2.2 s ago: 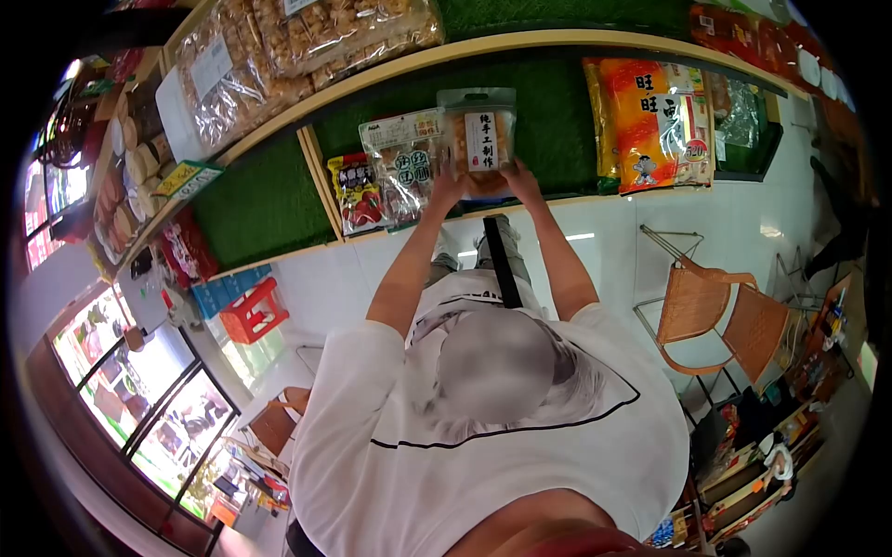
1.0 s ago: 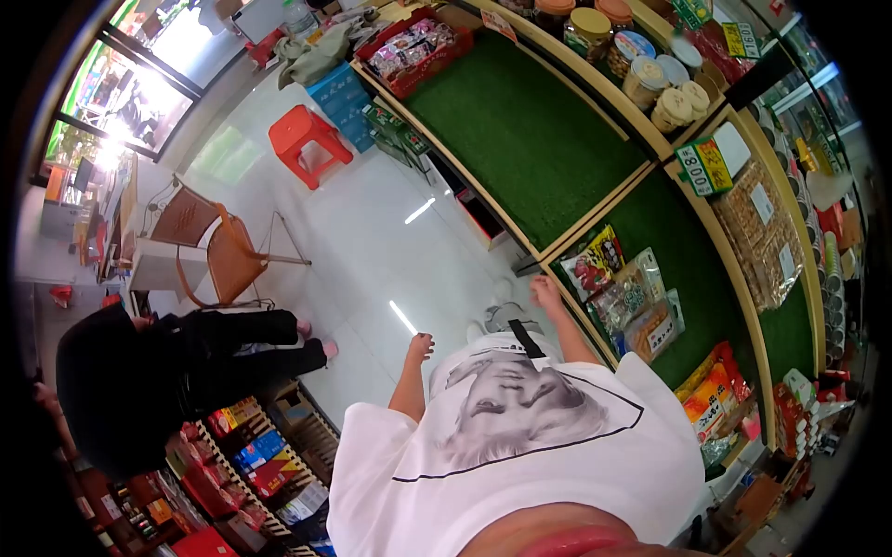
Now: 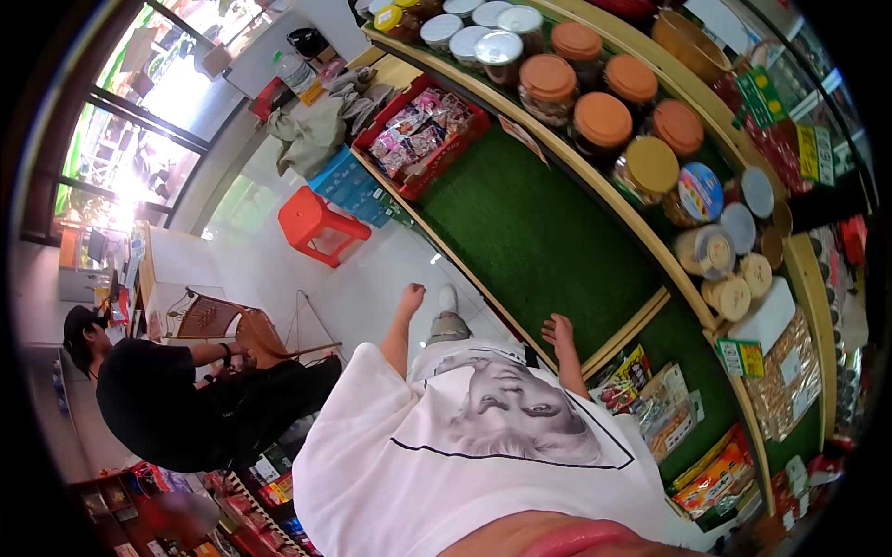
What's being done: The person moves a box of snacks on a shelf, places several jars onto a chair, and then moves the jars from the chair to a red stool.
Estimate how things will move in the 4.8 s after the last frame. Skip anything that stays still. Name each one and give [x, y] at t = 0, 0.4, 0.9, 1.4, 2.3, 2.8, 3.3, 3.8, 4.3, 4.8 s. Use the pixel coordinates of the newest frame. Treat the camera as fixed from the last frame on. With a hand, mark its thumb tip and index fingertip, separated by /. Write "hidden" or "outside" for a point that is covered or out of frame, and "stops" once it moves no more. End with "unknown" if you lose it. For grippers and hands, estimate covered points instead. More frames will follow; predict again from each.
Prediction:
red cardboard box of snacks: [421, 134] [421, 134] [418, 130] [416, 119] [498, 133] [565, 126] [594, 125] [591, 131] [587, 130] [586, 125]
left hand: [424, 287]/[423, 287] [369, 176]/[363, 168] [377, 125]/[376, 124] [368, 119]/[367, 120] [470, 93]/[472, 92] [519, 94]/[522, 90] [545, 104]/[539, 93] [543, 105]/[547, 96] [536, 101]/[532, 105] [466, 130]/[459, 137]
right hand: [553, 314]/[552, 314] [447, 215]/[462, 221] [433, 170]/[439, 172] [419, 163]/[423, 167] [466, 170]/[467, 175] [540, 148]/[539, 156] [571, 118]/[566, 125] [565, 118]/[560, 125] [557, 135]/[557, 140] [573, 184]/[574, 185]

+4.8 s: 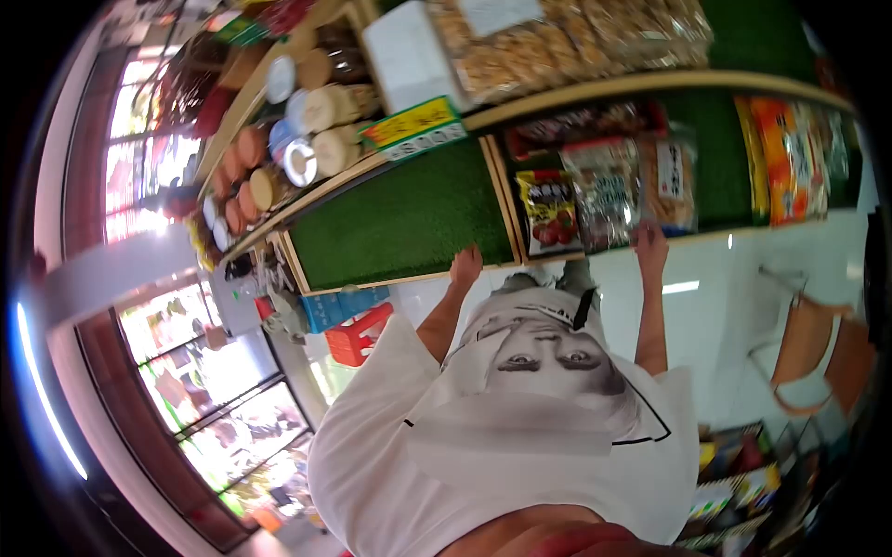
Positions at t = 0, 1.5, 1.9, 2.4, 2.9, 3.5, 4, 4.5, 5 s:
dark jar with silver lid: hidden [205, 256] [205, 256] [205, 256] [205, 256] [205, 256] [204, 256] [211, 243] [236, 294]
left hand: [476, 247]/[475, 256] [387, 340]/[398, 341] [366, 348]/[381, 346] [336, 337]/[345, 338] [285, 300]/[286, 296] [207, 272]/[194, 268] [206, 277]/[195, 278] [210, 262]/[199, 258] [234, 308]/[216, 299]
right hand: [642, 227]/[640, 222] [401, 275]/[403, 272] [357, 309]/[361, 306] [326, 304]/[328, 300] [258, 287]/[258, 279] [205, 269]/[198, 257] [205, 263]/[198, 248] [207, 282]/[198, 275] [220, 306]/[220, 292]

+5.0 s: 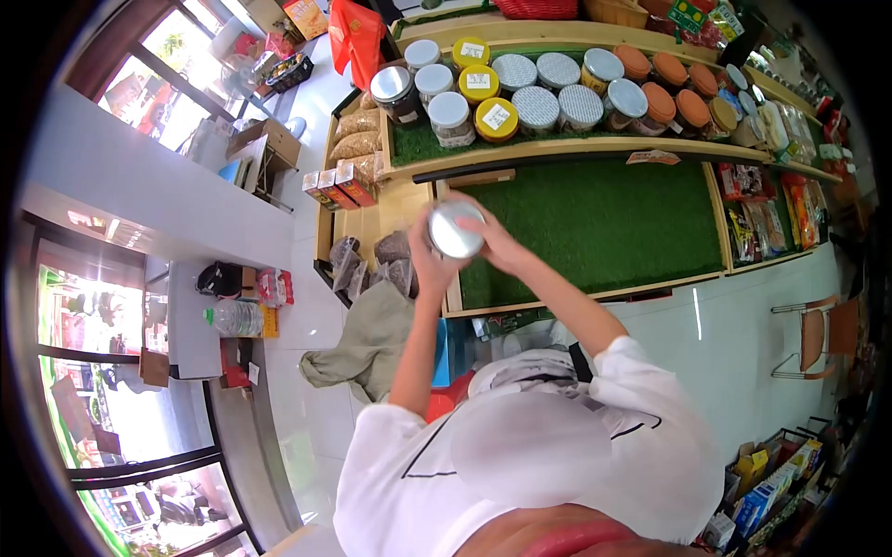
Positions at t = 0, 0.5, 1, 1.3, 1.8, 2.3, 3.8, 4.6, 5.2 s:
dark jar with silver lid: [454, 231] [591, 309] [705, 347] [734, 376] [787, 341] [805, 371] [840, 322] [831, 316] hidden
left hand: [476, 248]/[428, 210] [589, 322]/[585, 283] [719, 340]/[717, 328] [750, 365]/[740, 362] [796, 327]/[787, 330] [819, 362]/[809, 363] [846, 318]/[842, 315] [836, 312]/[834, 308] [808, 311]/[807, 307]
right hand: [459, 221]/[451, 198] [614, 307]/[590, 297] [731, 353]/[725, 341] [762, 387]/[750, 381] [812, 345]/[801, 345] [820, 377]/[810, 372] [848, 320]/[841, 321] [833, 317]/[829, 320] [827, 314]/[824, 313]

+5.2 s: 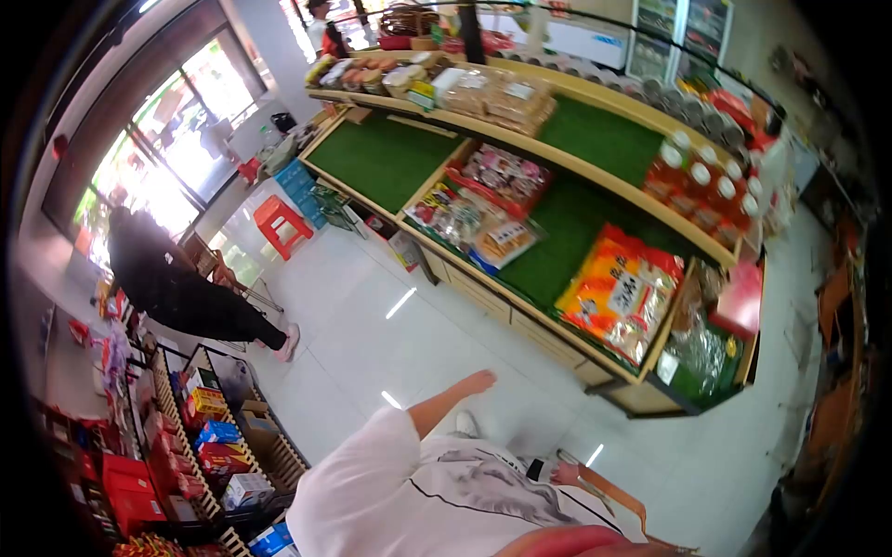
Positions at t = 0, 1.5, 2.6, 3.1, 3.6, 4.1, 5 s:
dark jar with silver lid: hidden hidden [313, 67] [313, 67] [312, 67] [289, 69] [279, 123]
left hand: [490, 390]/[494, 384] [320, 316]/[322, 322] [279, 174]/[285, 177] [288, 89]/[291, 87] [308, 71]/[316, 73] [288, 68]/[296, 66] [280, 117]/[294, 120]
right hand: [552, 469]/[553, 465] [382, 236]/[386, 241] [300, 146]/[304, 145] [289, 71]/[291, 67] [308, 72]/[313, 60] [288, 71]/[285, 64] [272, 130]/[291, 121]

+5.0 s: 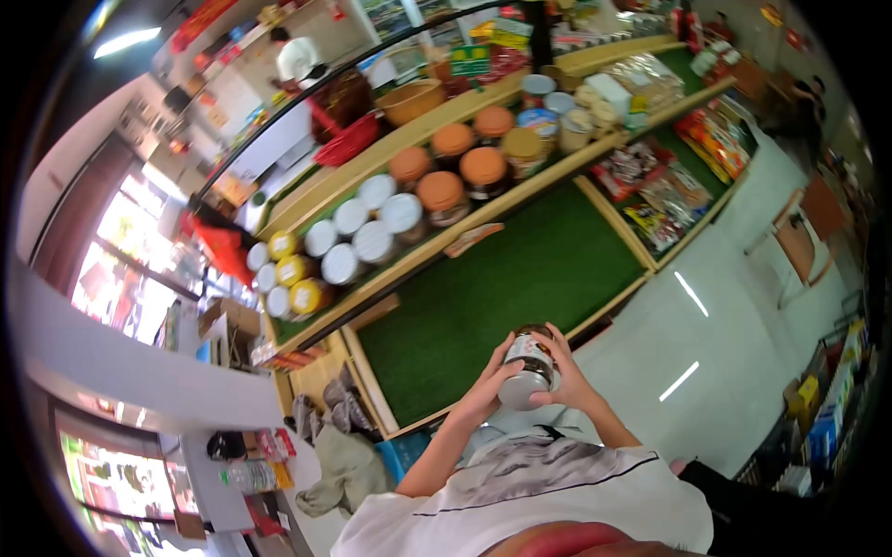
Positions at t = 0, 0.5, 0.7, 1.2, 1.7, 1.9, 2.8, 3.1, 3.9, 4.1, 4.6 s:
dark jar with silver lid: [528, 370] [711, 376] [724, 364] [749, 287] [801, 288] [813, 277] [830, 226] [833, 225] [833, 201] [832, 203] [815, 220]
left hand: [518, 361]/[514, 338] [710, 366]/[712, 355] [729, 350]/[724, 356] [750, 270]/[742, 291] [804, 279]/[789, 286] [813, 269]/[799, 274] [830, 220]/[821, 228] [833, 218]/[826, 225] [834, 200]/[828, 200] [833, 201]/[826, 201] [816, 222]/[808, 221]
right hand: [530, 402]/[536, 335] [721, 385]/[723, 369] [734, 369]/[730, 369] [762, 286]/[751, 297] [812, 291]/[798, 295] [826, 275]/[813, 283] [837, 224]/[830, 238] [837, 226]/[831, 236] [835, 203]/[831, 207] [834, 205]/[829, 210] [819, 221]/[816, 226]

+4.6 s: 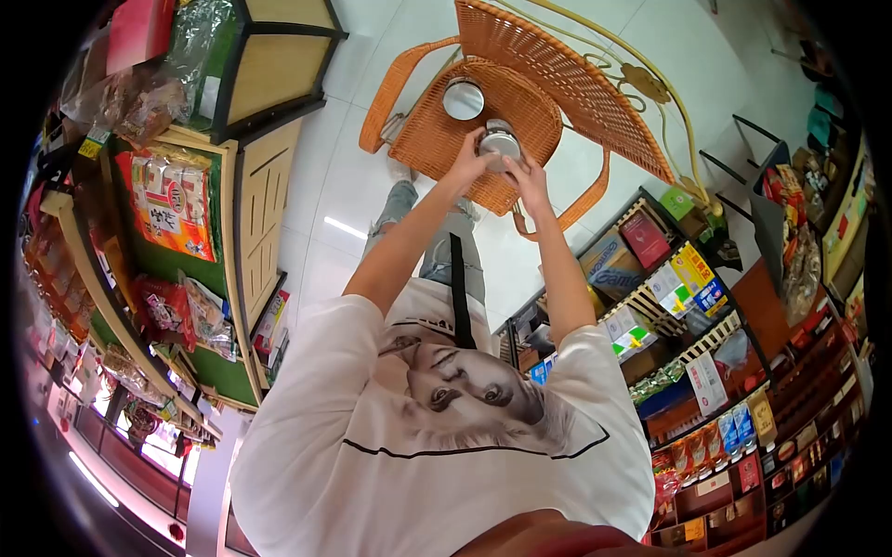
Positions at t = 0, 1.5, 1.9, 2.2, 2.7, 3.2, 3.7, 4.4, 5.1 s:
left hand: [500, 154]/[483, 131] [377, 361]/[382, 352] [372, 381]/[378, 373] [312, 387]/[315, 379] [340, 392]/[347, 387] [341, 403]/[346, 399] [294, 413]/[297, 408] [235, 436]/[233, 433] [210, 449]/[208, 447]
right hand: [507, 159]/[515, 146] [348, 285]/[349, 269] [311, 306]/[312, 292] [291, 312]/[293, 301] [254, 347]/[256, 338] [267, 381]/[268, 373] [261, 380]/[261, 375] [234, 427]/[234, 422] [219, 456]/[213, 450]

